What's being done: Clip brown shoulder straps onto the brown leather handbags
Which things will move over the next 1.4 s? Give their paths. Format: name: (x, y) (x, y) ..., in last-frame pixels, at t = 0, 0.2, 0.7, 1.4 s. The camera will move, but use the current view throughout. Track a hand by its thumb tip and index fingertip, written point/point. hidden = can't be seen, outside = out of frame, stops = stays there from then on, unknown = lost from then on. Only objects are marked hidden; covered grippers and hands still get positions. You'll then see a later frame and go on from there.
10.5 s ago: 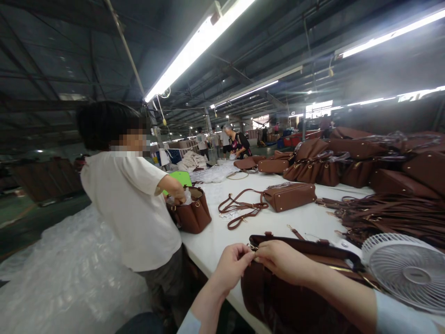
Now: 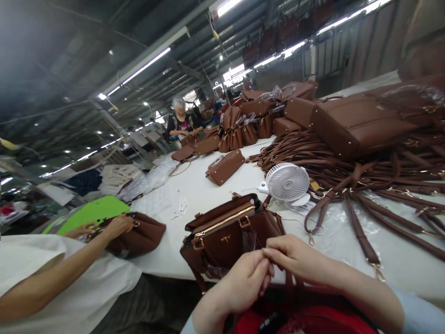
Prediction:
brown leather handbag: (229, 239) (229, 239) (235, 240) (241, 239)
brown shoulder strap: (286, 283) (294, 270) (293, 259) (296, 264)
left hand: (269, 256)/(270, 276) (269, 246)/(271, 259) (254, 195)/(251, 201) (263, 204)/(259, 205)
right hand: (265, 249)/(277, 265) (266, 237)/(281, 252) (260, 207)/(264, 208) (269, 207)/(263, 211)

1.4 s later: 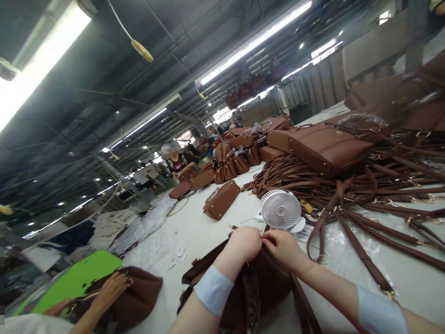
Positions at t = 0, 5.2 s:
brown leather handbag: (243, 283) (135, 293)
brown leather handbag: (222, 199) (207, 302)
left hand: (258, 237)/(256, 239) (186, 297)/(204, 274)
right hand: (264, 240)/(260, 245) (320, 311)/(324, 317)

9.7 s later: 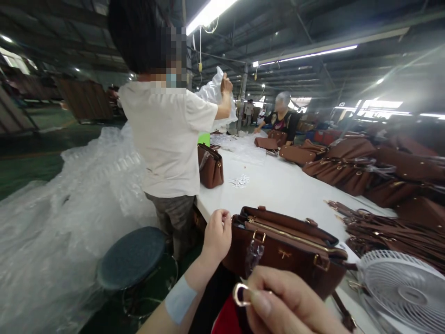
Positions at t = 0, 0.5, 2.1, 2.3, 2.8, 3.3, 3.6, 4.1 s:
brown leather handbag: (286, 255) (285, 259) (273, 260) (276, 260) (270, 254) (285, 249) stops
brown shoulder strap: (344, 315) (316, 273) (305, 226) (313, 227) (336, 245) (338, 278) (343, 291) (343, 291)
left hand: (228, 216)/(229, 216) (234, 209)/(230, 222) (238, 213)/(236, 217) (238, 212)/(236, 217) (238, 212)/(234, 212) outside outside outside
right hand: (253, 301)/(255, 331) (242, 204)/(253, 216) (243, 219)/(244, 225) (244, 221)/(249, 228) (352, 254)/(338, 245) outside outside outside

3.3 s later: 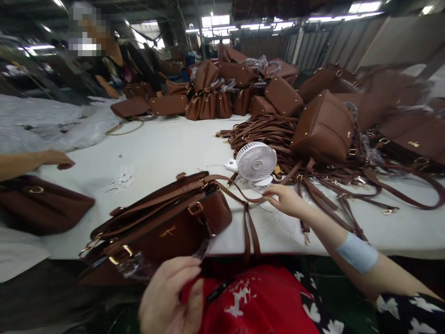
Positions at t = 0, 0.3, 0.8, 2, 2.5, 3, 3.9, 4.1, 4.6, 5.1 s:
brown leather handbag: (160, 232) (160, 232) (160, 232) (160, 232) (184, 225) (184, 221) (180, 226) (182, 226) (182, 228) (176, 232)
brown shoulder strap: (233, 190) (238, 195) (238, 195) (238, 195) (208, 187) (165, 212) (137, 228) (140, 228) (138, 237) (130, 233)
left hand: (211, 275)/(217, 269) (255, 235)/(258, 236) (286, 248)/(281, 242) (173, 294)/(179, 292) (61, 271)/(79, 264) (89, 257)/(101, 249) (30, 273)/(48, 262) (58, 275)/(74, 261) (63, 277)/(81, 257) (15, 297)/(49, 287)
right hand: (267, 197)/(262, 195) (282, 207)/(275, 201) (282, 207)/(276, 201) (201, 277)/(192, 294) (43, 222)/(76, 223) (67, 230)/(89, 231) (62, 255)/(75, 254) (67, 259)/(79, 258) (70, 262)/(86, 255) (50, 266)/(64, 263)

